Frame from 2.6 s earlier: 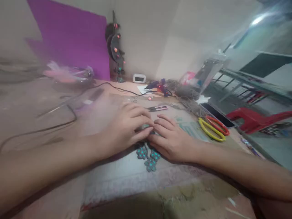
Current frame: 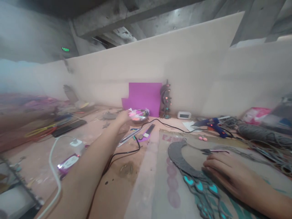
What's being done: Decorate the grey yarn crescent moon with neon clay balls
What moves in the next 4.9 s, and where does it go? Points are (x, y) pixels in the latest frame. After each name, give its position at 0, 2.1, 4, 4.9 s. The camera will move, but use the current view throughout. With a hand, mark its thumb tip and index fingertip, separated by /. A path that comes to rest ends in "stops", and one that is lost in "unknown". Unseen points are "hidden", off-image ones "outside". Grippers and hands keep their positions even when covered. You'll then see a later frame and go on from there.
metal bowl of clay packets: (139, 116) (139, 116) (141, 117) (166, 120)
right hand: (207, 170)/(203, 168) (218, 187)/(205, 188) (207, 169)/(204, 167) (205, 169)/(202, 165)

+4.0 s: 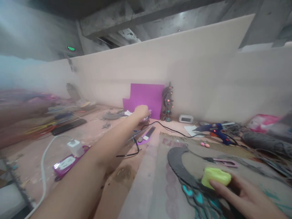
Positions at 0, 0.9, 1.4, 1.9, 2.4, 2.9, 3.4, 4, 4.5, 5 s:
neon yellow clay in clear plastic wrapper: (216, 178) (214, 179) (214, 179) (211, 179) (213, 184) (219, 174) (218, 170) (213, 177) stops
metal bowl of clay packets: (141, 119) (167, 123) (169, 127) stops
magenta clay packet: hidden hidden (178, 143) (188, 152) (201, 163) (193, 159) (185, 155) (182, 151) stops
left hand: (149, 113)/(147, 110) (174, 133)/(174, 126) (184, 146)/(180, 142) (199, 162)/(205, 159) (206, 173)/(204, 159) (198, 162)/(197, 160) (189, 157)/(188, 138) (204, 174)/(203, 177) (202, 173)/(202, 178) (201, 172)/(202, 177)
right hand: (209, 179)/(205, 175) (207, 179)/(203, 173) (208, 177)/(203, 171) (209, 180)/(202, 171) (210, 188)/(206, 180) (215, 171)/(212, 166) (219, 168)/(213, 166) (213, 177)/(206, 168) (212, 174)/(205, 165) (211, 174)/(205, 165)

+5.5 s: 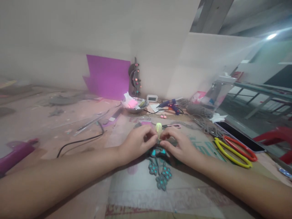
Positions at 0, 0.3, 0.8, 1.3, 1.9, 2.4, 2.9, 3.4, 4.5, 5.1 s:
neon yellow clay in clear plastic wrapper: (159, 129) (159, 131) (156, 130) (154, 129) (157, 132) (158, 131) (157, 131) (158, 134) (156, 136) (155, 138)
left hand: (157, 136)/(155, 140) (157, 141)/(156, 144) (158, 142)/(155, 143) (159, 146)/(159, 147) (156, 145)/(152, 149) (160, 146)/(156, 147) (158, 145)/(159, 147) (156, 144)/(153, 149) (158, 144)/(161, 127) (156, 145)/(160, 129)
right hand: (161, 140)/(164, 142) (162, 140)/(164, 145) (164, 138)/(163, 144) (160, 143)/(165, 147) (159, 144)/(162, 149) (161, 142)/(165, 147) (159, 144)/(163, 149) (162, 144)/(169, 150) (168, 139)/(162, 141) (164, 141)/(158, 135)

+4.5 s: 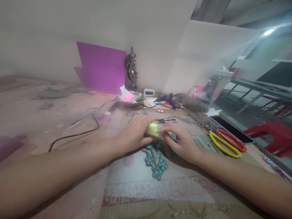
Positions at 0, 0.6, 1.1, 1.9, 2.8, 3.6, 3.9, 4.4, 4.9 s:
neon yellow clay in clear plastic wrapper: (153, 130) (152, 131) (152, 134) (153, 134) (148, 124) (131, 91) (135, 98) stops
small piece of neon yellow clay: hidden hidden hidden hidden (197, 96) (165, 119) (166, 120) (168, 120) (162, 126)
left hand: (155, 138)/(158, 120) (152, 138)/(157, 123) (153, 139)/(159, 128) (154, 139)/(161, 127) (148, 128)/(151, 120) (134, 95)/(131, 88) (133, 98)/(135, 94) (163, 131)/(165, 131) (160, 126)/(157, 129)
right hand: (165, 133)/(158, 134) (160, 135)/(155, 128) (157, 136)/(156, 133) (160, 134)/(160, 133) (194, 98)/(195, 98) (164, 122)/(164, 118) (166, 121)/(166, 121) (172, 118)/(169, 121) (161, 131)/(164, 128)

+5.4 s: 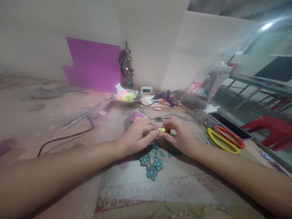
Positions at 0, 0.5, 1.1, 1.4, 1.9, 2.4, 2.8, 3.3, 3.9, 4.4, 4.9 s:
neon yellow clay in clear plastic wrapper: (129, 97) (129, 97) (128, 97) (130, 97) (127, 92) (154, 124) (151, 127) (139, 109) (144, 113) (147, 116) (151, 123)
small piece of neon yellow clay: (162, 130) (159, 126) (167, 122) (155, 126) (155, 126) (155, 126) (155, 126) (155, 126) (155, 126) (155, 126) hidden
left hand: (160, 132)/(163, 135) (157, 123)/(159, 133) (133, 96)/(136, 90) (125, 98)/(129, 92) (125, 94)/(124, 89) (154, 131)/(156, 118) (156, 134)/(157, 122) (141, 110)/(140, 105) (146, 117)/(146, 110) (149, 120)/(149, 110) (155, 130)/(155, 116)
right hand: (158, 133)/(163, 130) (158, 132)/(151, 121) (162, 124)/(156, 122) (164, 120)/(159, 119) (164, 123)/(158, 123) (166, 128)/(161, 124) (163, 131)/(159, 131) (161, 120)/(156, 122) (159, 127)/(152, 126) (164, 121)/(165, 121) (160, 131)/(157, 123)

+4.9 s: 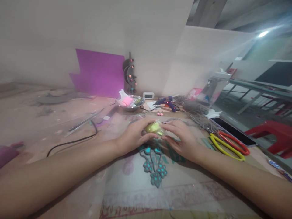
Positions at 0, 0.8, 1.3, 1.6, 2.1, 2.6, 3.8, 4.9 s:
neon yellow clay in clear plastic wrapper: (154, 128) (153, 127) (157, 133) (155, 131) (154, 134) (155, 133) (153, 132) (155, 137)
left hand: (158, 136)/(158, 122) (156, 132)/(158, 122) (158, 132)/(158, 133) (158, 133)/(159, 127) (157, 137)/(162, 130) (160, 140)/(163, 129) (159, 135)/(158, 132) (161, 138)/(159, 132)
right hand: (163, 136)/(160, 128) (163, 135)/(156, 129) (167, 134)/(161, 129) (165, 134)/(158, 127) (164, 138)/(155, 136) (163, 138)/(155, 137) (165, 134)/(163, 134) (165, 130)/(165, 132)

